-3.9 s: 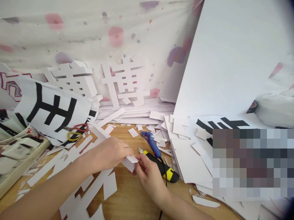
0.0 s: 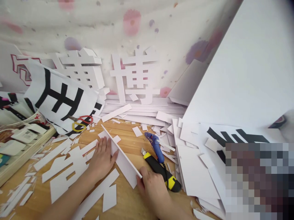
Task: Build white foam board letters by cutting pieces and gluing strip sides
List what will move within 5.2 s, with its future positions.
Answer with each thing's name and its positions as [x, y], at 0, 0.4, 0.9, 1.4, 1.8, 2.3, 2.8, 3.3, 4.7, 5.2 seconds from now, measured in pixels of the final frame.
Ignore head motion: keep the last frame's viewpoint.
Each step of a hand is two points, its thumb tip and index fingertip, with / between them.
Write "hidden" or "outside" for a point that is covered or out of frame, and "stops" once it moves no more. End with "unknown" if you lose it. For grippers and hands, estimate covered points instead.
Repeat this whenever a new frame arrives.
right hand: [141, 176]/[140, 178] [138, 174]/[140, 178] [139, 174]/[140, 178] [141, 177]/[140, 176] [140, 177]/[140, 177] [151, 173]/[147, 172] [171, 174]/[168, 178] [170, 176]/[167, 180] [202, 176]/[198, 175] [216, 196]/[203, 177]

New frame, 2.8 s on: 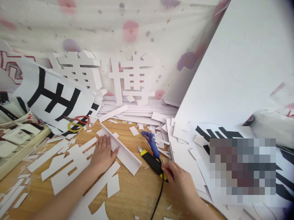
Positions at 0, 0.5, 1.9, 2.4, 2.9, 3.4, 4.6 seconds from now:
notched white foam board sheet: [187, 160] [187, 160] [187, 160] [187, 160] [191, 163] [192, 160] [193, 155]
left hand: [118, 148]/[108, 138] [120, 150]/[108, 137] [183, 191]/[177, 173] [192, 189]/[180, 173] [194, 177]/[187, 178] [192, 167]/[184, 175] [198, 186]/[184, 172]
right hand: [166, 166]/[163, 171] [165, 169]/[162, 173] [192, 166]/[188, 166] [202, 183]/[192, 168] [217, 185]/[198, 165] [216, 177]/[200, 160] [219, 173]/[203, 156]

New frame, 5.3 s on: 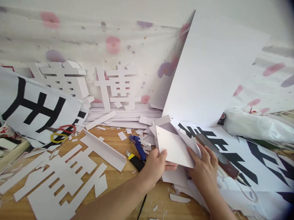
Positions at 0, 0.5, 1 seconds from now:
notched white foam board sheet: [175, 148] [174, 146] [164, 123]
left hand: [167, 149]/[170, 150] [176, 151]/[172, 150] [143, 121]/[142, 125]

